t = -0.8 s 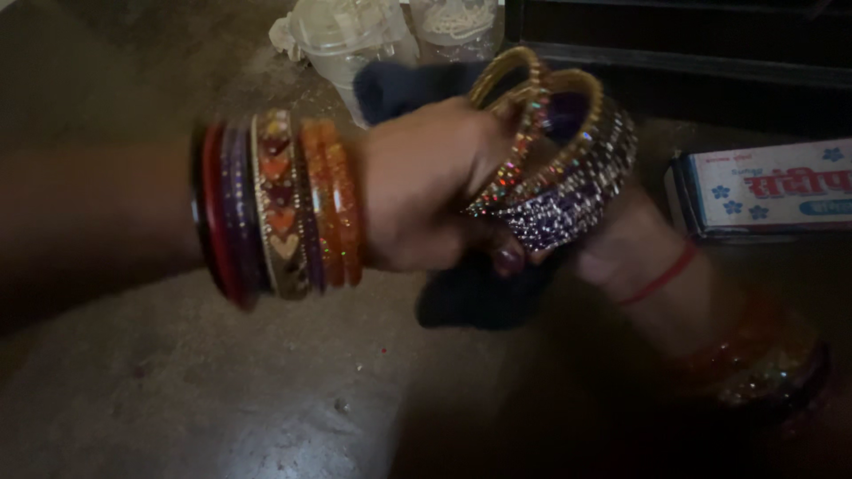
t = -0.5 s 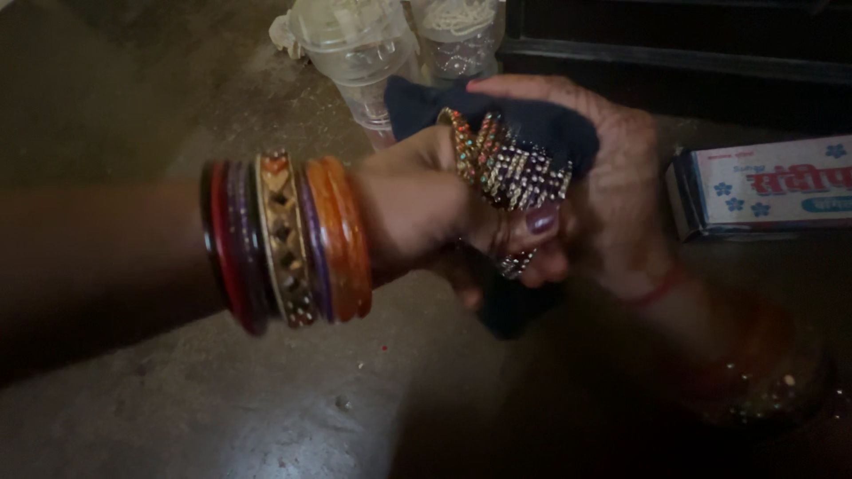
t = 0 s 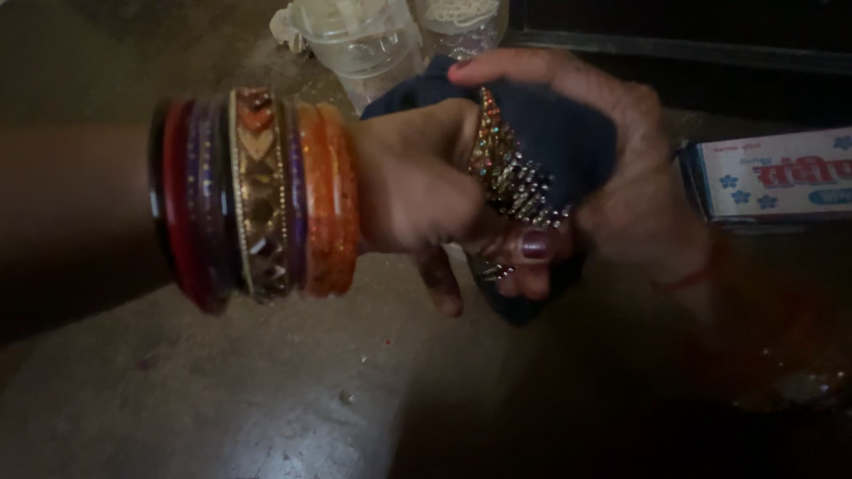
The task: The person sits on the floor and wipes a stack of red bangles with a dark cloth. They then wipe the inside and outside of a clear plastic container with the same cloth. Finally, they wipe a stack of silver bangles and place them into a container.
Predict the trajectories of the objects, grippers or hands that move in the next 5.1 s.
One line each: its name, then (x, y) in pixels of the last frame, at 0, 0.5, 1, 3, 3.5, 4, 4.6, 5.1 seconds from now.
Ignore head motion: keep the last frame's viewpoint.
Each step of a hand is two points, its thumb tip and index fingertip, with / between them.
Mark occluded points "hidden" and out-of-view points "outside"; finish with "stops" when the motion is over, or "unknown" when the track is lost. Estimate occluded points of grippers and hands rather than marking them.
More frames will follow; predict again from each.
stack of sparkly silver and multicolored bangles: (513, 180) (548, 165) (485, 224) (373, 36) outside outside outside outside
dark blue cloth: (552, 153) (548, 303) (531, 231) (604, 82) (487, 203) (478, 161) (526, 173) (507, 210)
left hand: (557, 249)/(551, 242) (539, 272)/(571, 256) (522, 207)/(557, 226) outside/(438, 1) outside/(510, 4) outside/(521, 45) outside outside/(464, 52)
right hand: (537, 186)/(473, 82) (587, 140)/(555, 148) (494, 195)/(475, 123) outside (526, 11)/(489, 31) (463, 125)/(466, 63) (491, 99)/(497, 5) (474, 160)/(478, 159)

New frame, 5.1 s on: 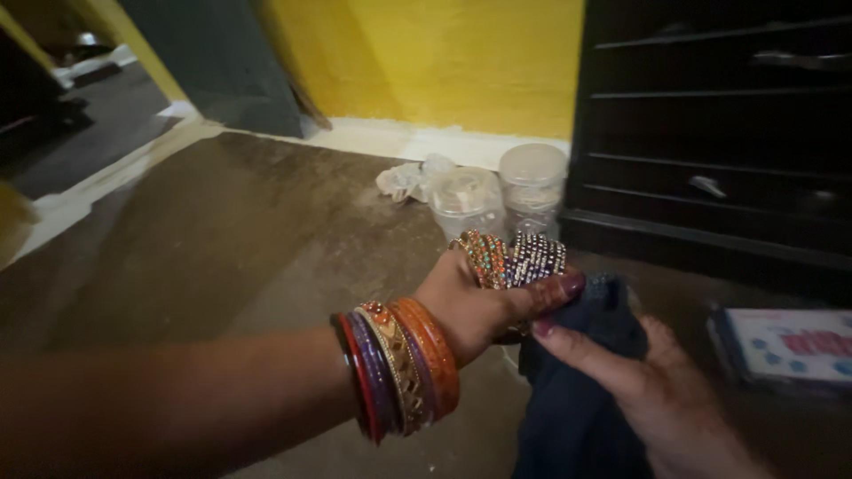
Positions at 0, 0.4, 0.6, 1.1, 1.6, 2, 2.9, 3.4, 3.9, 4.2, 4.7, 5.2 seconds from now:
stack of sparkly silver and multicolored bangles: (513, 261) (542, 283) (553, 274) (546, 272) (553, 276) (556, 265) (540, 279) (510, 317) (449, 317) (452, 298) (541, 272) (527, 292)
dark blue cloth: (583, 379) (571, 398) (592, 388) (602, 418) (592, 384) (607, 415) (597, 411) (582, 416) (649, 394) (648, 396) (657, 391) (663, 411)
left hand: (577, 284)/(565, 294) (577, 279)/(543, 283) (596, 286)/(577, 287) (586, 307)/(578, 304) (600, 271)/(582, 281) (590, 265)/(554, 275) (585, 286)/(554, 307) (549, 322)/(558, 323) (482, 303)/(489, 311) (487, 293)/(486, 299) (563, 296)/(557, 289) (557, 309)/(551, 307)
right hand: (560, 341)/(560, 336) (558, 376)/(568, 314) (573, 371)/(579, 306) (571, 346)/(567, 331) (561, 366)/(555, 320) (583, 356)/(580, 344) (563, 356)/(558, 337) (542, 403)/(537, 346) (637, 319)/(638, 254) (564, 432)/(545, 384) (618, 428)/(561, 376) (583, 432)/(573, 374)

